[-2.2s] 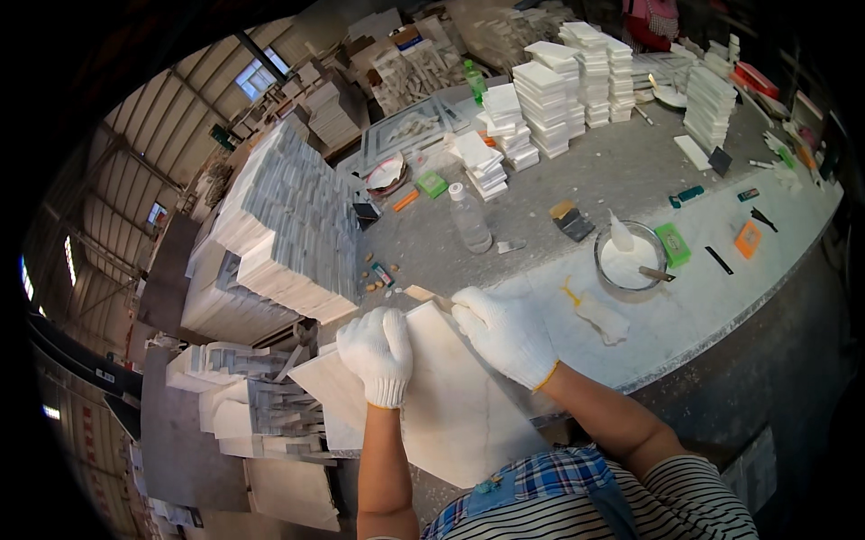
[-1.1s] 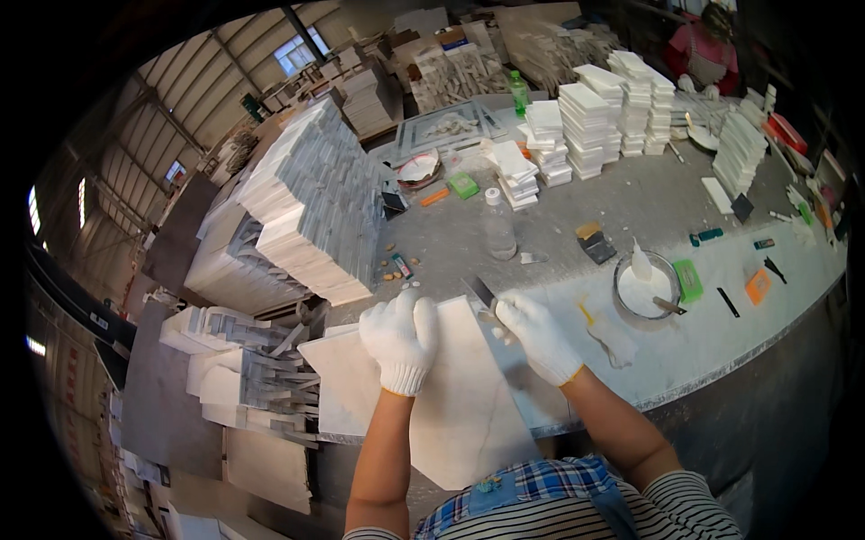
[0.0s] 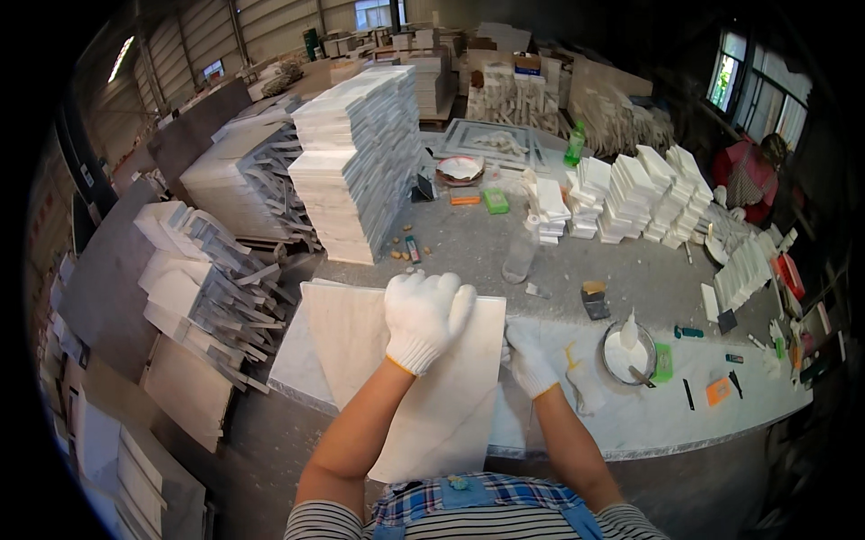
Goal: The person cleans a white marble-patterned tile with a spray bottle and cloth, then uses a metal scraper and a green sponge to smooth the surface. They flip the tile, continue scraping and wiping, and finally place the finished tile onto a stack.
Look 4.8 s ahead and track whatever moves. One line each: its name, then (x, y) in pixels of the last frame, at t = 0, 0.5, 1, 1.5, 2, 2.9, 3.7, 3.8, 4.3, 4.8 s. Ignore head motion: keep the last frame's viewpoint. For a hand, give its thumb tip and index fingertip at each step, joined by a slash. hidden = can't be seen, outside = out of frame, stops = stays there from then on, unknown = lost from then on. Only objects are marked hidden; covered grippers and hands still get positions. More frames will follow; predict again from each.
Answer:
white marble tile: (412, 378) (407, 375) (407, 376) (410, 373) (411, 369) (408, 362) stops
flat metal scraper blade: (507, 337) (520, 300) (518, 308) (527, 310) (533, 380) (500, 277) stops
left hand: (463, 288)/(453, 296) (464, 288)/(451, 300) (464, 281)/(453, 292) (467, 274)/(456, 285) (470, 272)/(458, 284) (473, 277)/(458, 290) stops
right hand: (506, 326)/(498, 328) (546, 310)/(535, 310) (534, 319)/(526, 322) (536, 328)/(530, 319) (544, 377)/(547, 374) (519, 271)/(518, 271) (511, 274)/(511, 271) (511, 275)/(512, 271) (515, 277)/(516, 273) (510, 276)/(509, 272)

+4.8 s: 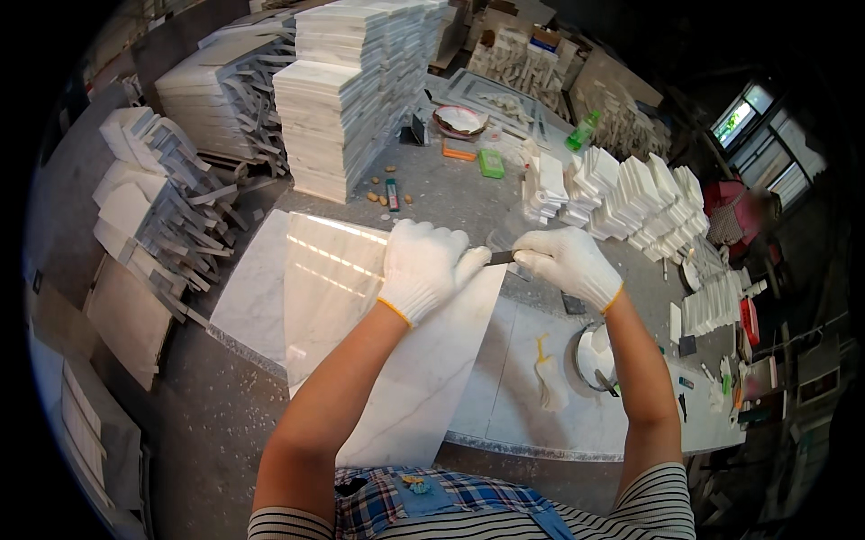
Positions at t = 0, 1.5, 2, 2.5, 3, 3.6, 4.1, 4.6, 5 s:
flat metal scraper blade: (501, 256) (500, 258) (520, 253) (505, 257) (499, 252) (486, 260) (488, 260) (508, 260) (485, 260)
left hand: (480, 253)/(453, 260) (478, 252)/(452, 260) (473, 248)/(453, 257) (475, 251)/(454, 258) (474, 252)/(462, 236) (485, 281)/(468, 241) (485, 284)/(472, 241) stops
right hand: (521, 258)/(517, 252) (516, 264)/(517, 259) (540, 267)/(536, 257) (522, 272)/(521, 259) (519, 254)/(510, 266) (508, 258)/(489, 258) (513, 261)/(493, 259) (532, 262)/(510, 256) (507, 261)/(487, 259)

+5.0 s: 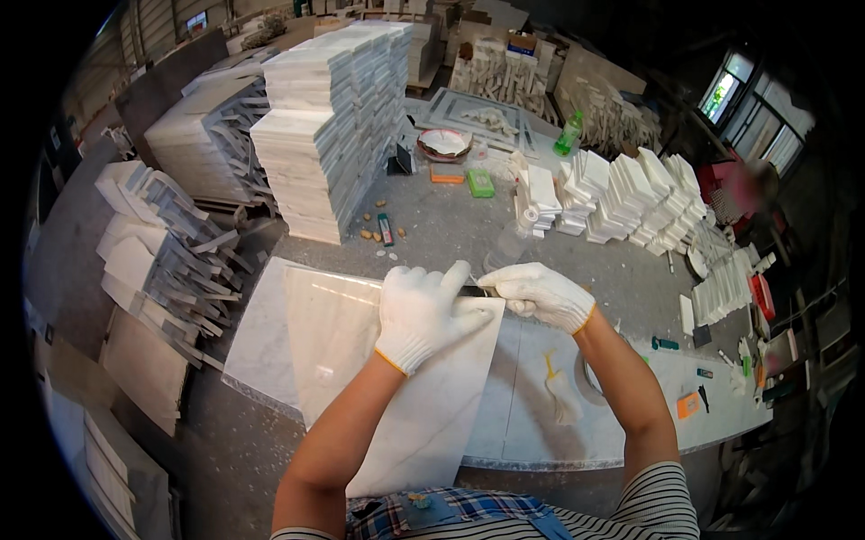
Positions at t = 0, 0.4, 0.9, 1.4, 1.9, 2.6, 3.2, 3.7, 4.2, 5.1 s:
white marble tile: (391, 373) (391, 372) (392, 374) (393, 375) (394, 374) (394, 373) (395, 373) (396, 373) (415, 375) (434, 376)
flat metal scraper blade: (477, 290) (475, 291) (489, 295) (479, 292) (505, 296) (506, 300) (504, 298) (510, 274) (508, 278) (474, 306)
left hand: (476, 312)/(464, 272) (481, 314)/(461, 274) (478, 315)/(462, 275) (477, 316)/(463, 275) (473, 294)/(456, 288) (484, 292)/(452, 301) (475, 288)/(452, 298) (473, 286)/(452, 299) (463, 287)/(451, 293) (449, 285)/(440, 280)
right hand: (499, 289)/(480, 288) (499, 289)/(478, 287) (513, 292)/(493, 290) (508, 292)/(485, 288) (525, 308)/(525, 295) (529, 314)/(528, 308) (526, 308)/(525, 305) (529, 291)/(529, 285) (513, 292)/(498, 292) (483, 329)/(465, 321)

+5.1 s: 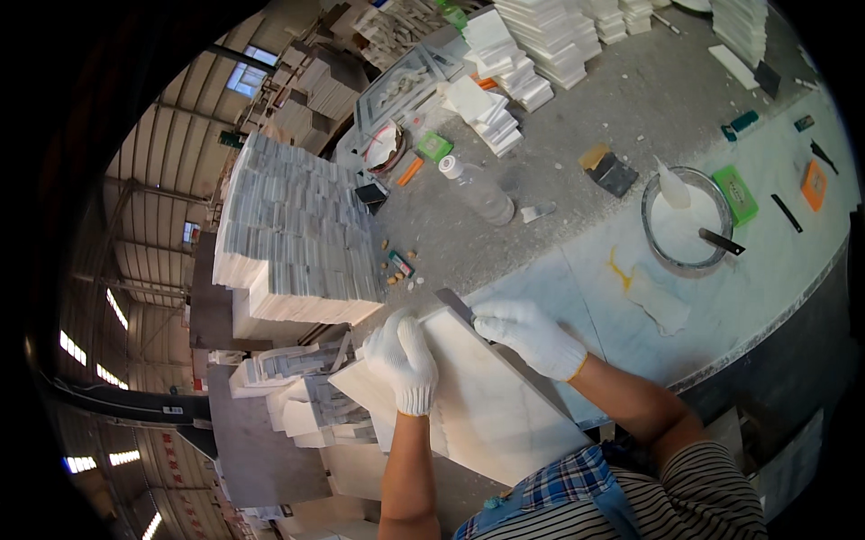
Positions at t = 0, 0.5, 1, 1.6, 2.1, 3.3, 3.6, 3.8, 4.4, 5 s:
flat metal scraper blade: (458, 306) (459, 307) (450, 308) (451, 309) (521, 302) (492, 324) (471, 319) (459, 316) (464, 317) (465, 309)
left hand: (409, 319)/(413, 311) (406, 320)/(413, 314) (401, 319)/(403, 305) (407, 323)/(402, 305) (415, 315)/(408, 299) (366, 336)/(374, 349) (369, 341)/(380, 347) stops
right hand: (479, 324)/(466, 322) (479, 331)/(469, 318) (476, 323)/(475, 321) (479, 327)/(472, 319) (542, 309)/(538, 322) (501, 316)/(488, 321) (474, 328)/(456, 326) (481, 336)/(461, 323) (471, 335)/(454, 323) (477, 329)/(458, 319)

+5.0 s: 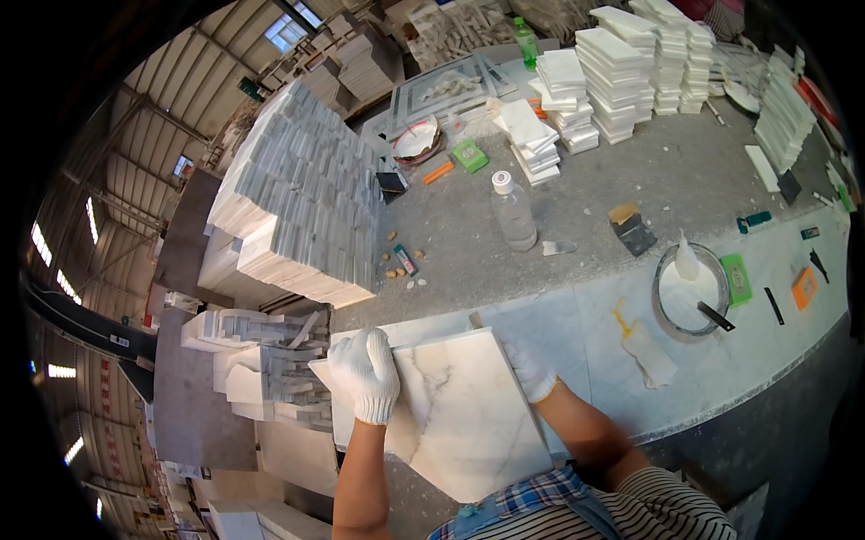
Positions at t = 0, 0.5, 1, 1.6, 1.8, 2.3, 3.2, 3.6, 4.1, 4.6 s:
flat metal scraper blade: (478, 324) (502, 329) (540, 367) (667, 343) (674, 344) (697, 377) stops
green sanding sponge: (735, 278) (735, 278) (735, 278) (735, 278) (735, 278) (735, 278) (550, 374) (511, 317) (523, 368) (534, 374)
left hand: (377, 334)/(384, 339) (379, 333)/(383, 348) (375, 326)/(377, 342) (370, 325)/(372, 337) (370, 326)/(372, 338) (367, 325)/(367, 328) (385, 319)/(389, 336) stops
right hand: (483, 346)/(463, 331) (505, 338)/(487, 326) (561, 376)/(566, 379) (679, 356)/(683, 350) (686, 353)/(689, 351) (714, 376)/(723, 365) (550, 411)/(576, 351) (509, 366)/(528, 310) (522, 407)/(538, 359) (530, 408)/(552, 354)

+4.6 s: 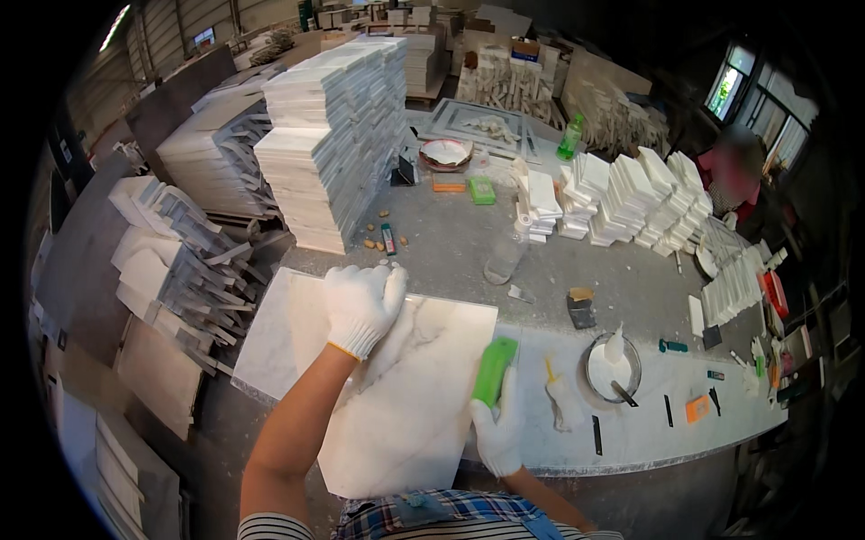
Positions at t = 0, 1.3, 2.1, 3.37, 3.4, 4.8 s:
green sanding sponge: (495, 370) (513, 291) (461, 289) (473, 247) (477, 249) (517, 275)
right hand: (475, 401)/(508, 362) (530, 312)/(519, 278) (487, 315)/(461, 280) (484, 283)/(468, 244) (492, 275)/(480, 237) (526, 297)/(534, 267)

